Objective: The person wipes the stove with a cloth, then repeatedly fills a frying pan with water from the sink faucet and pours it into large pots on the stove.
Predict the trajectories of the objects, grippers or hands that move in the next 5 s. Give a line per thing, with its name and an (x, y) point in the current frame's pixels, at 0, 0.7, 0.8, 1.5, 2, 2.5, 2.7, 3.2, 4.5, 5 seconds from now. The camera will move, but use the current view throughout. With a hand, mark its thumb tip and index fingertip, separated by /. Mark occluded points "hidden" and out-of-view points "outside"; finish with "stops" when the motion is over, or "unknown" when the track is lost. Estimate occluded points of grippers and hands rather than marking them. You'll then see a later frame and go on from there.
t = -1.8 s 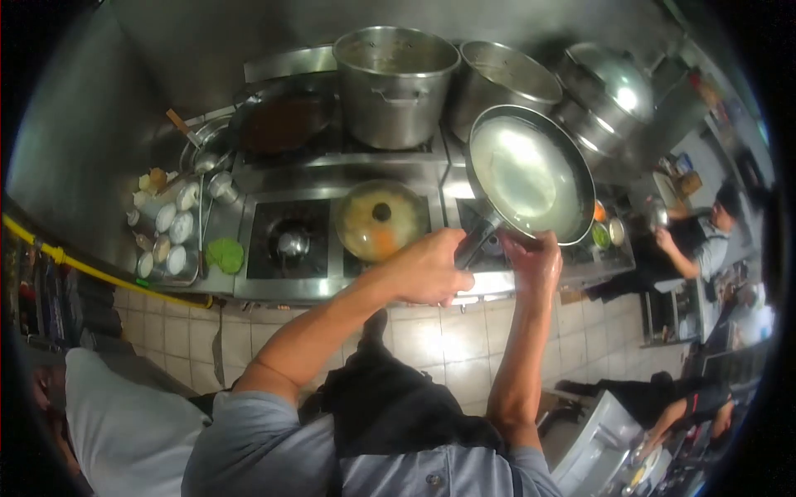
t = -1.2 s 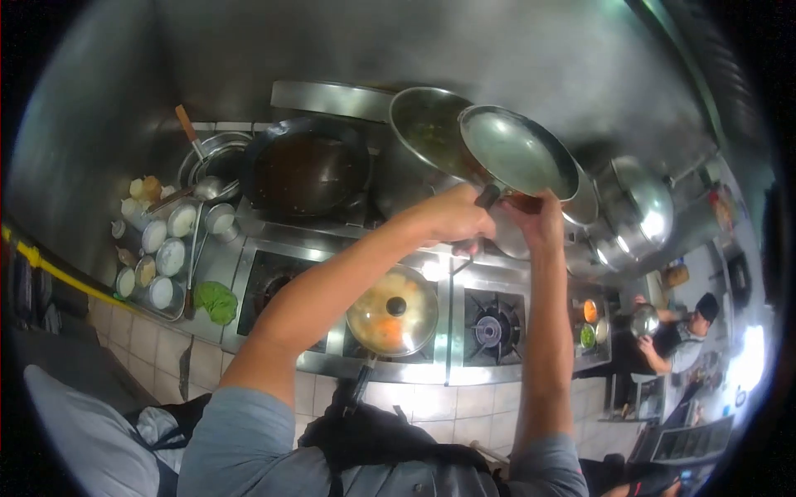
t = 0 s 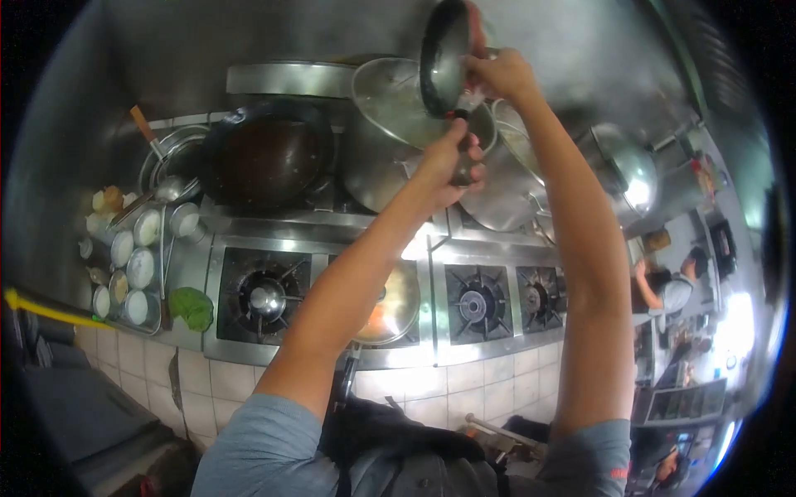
frying pan with black handle: (450, 58) (645, 237) (643, 312) outside outside outside outside outside outside outside
left hand: (464, 126)/(474, 143) (576, 294)/(578, 302) (565, 376)/(566, 366) outside outside outside outside outside outside outside
right hand: (476, 64)/(486, 72) (506, 451)/(504, 448) (503, 470)/(501, 466) outside (327, 479)/(325, 474) outside outside outside/(378, 496) outside outside

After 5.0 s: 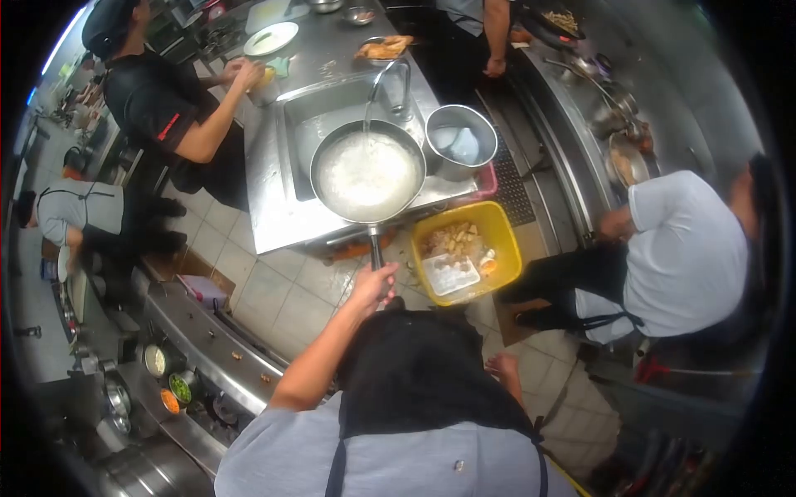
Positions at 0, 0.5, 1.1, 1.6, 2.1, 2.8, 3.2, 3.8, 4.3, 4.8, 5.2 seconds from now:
frying pan with black handle: (368, 173) (381, 170) stops
right hand: (498, 353)/(496, 351) (502, 342)/(499, 341) (541, 284)/(542, 258) outside outside outside outside outside outside outside outside

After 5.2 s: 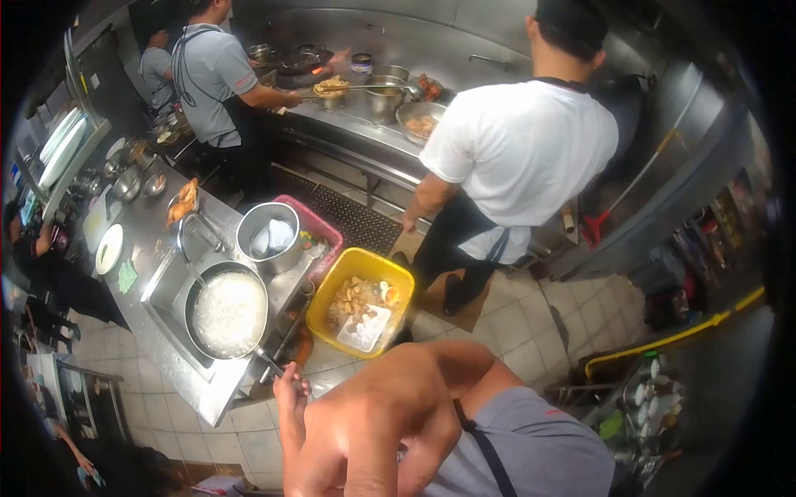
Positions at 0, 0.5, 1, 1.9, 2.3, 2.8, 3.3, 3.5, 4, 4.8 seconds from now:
frying pan with black handle: (226, 309) (229, 310) (227, 310) (219, 315) (219, 316) (219, 315) (221, 313) (223, 314) (225, 316) (244, 354)
left hand: (292, 365)/(288, 368) (291, 362)/(287, 366) (293, 362)/(286, 366) (289, 364)/(287, 367) (280, 359)/(283, 365) (283, 349)/(284, 355) (280, 341)/(285, 350) (288, 349)/(285, 353) (296, 345)/(292, 350) (326, 361)/(324, 367)
right hand: outside outside outside (267, 322)/(269, 309) (256, 318)/(260, 323) (259, 318)/(256, 322) (260, 316)/(256, 322) (258, 316)/(253, 321) (265, 318)/(259, 319) (285, 339)/(276, 339)

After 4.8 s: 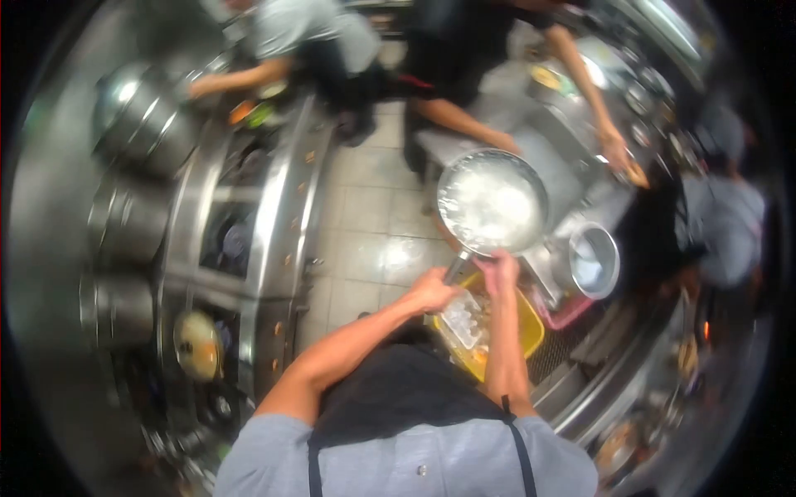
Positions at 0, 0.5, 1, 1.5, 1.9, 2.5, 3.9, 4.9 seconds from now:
frying pan with black handle: (493, 204) (345, 224) (153, 297) (71, 324) (61, 318) (61, 307) (170, 245) (383, 312)
left hand: (464, 289)/(457, 283) (352, 340)/(347, 338) (202, 384)/(199, 377) (101, 368)/(104, 360) (78, 339)/(80, 340) (75, 312)/(80, 312) (214, 340)/(207, 326) (310, 383)/(310, 383)
right hand: (495, 252)/(496, 240) (388, 267)/(381, 255) (198, 301)/(196, 296) (89, 302)/(90, 304) (70, 292)/(72, 293) (64, 288)/(68, 285) (216, 337)/(222, 331) (381, 373)/(386, 370)

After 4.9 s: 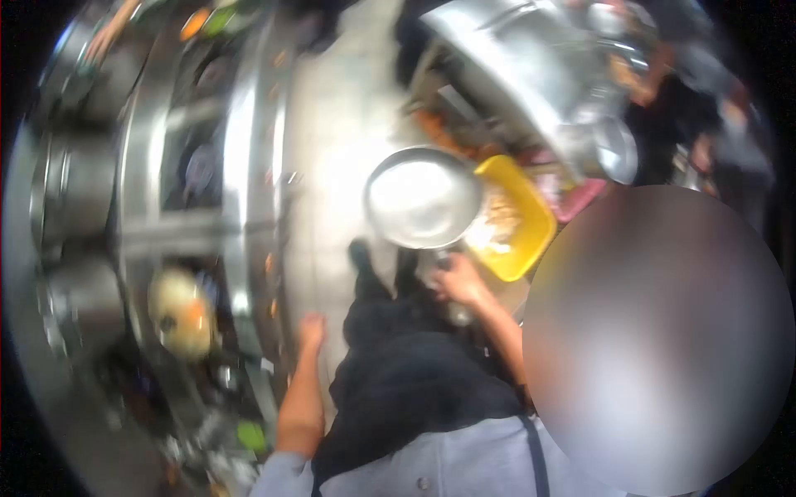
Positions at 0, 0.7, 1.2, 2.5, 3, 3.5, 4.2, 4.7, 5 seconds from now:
frying pan with black handle: (424, 198) (545, 126) (556, 96) (570, 96) stops
left hand: (321, 316)/(320, 316) (340, 214)/(338, 207) (388, 158)/(383, 151) (533, 169)/(536, 169) (501, 172)/(511, 172) unknown
right hand: (435, 273)/(438, 270) (490, 219)/(494, 223) (522, 173)/(522, 177) (530, 154)/(523, 152) (534, 156)/(524, 155) (539, 156)/(529, 159) (534, 157)/(522, 157) stops

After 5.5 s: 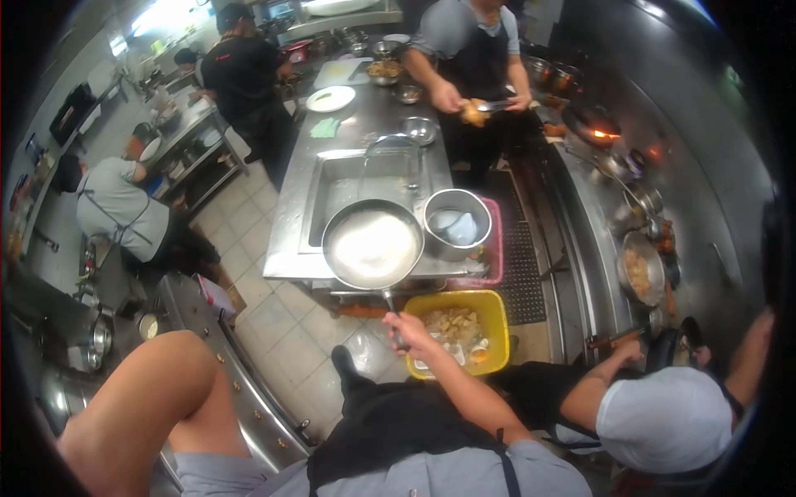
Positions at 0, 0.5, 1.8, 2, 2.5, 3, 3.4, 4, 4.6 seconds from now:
frying pan with black handle: (373, 245) (377, 237) (383, 233) (377, 235) (370, 241) (364, 252) (366, 259) (364, 264) (357, 269)
curved chrome faucet spout: (391, 138) (400, 138) (403, 159) (403, 159) (403, 159) (403, 159) hidden hidden hidden
right hand: (389, 314)/(387, 323) (386, 312)/(384, 318) (387, 304)/(385, 313) (387, 304)/(386, 312) (386, 303)/(386, 315) (383, 303)/(386, 318) (379, 299)/(384, 312) (381, 291)/(388, 309) (381, 294)/(388, 306)

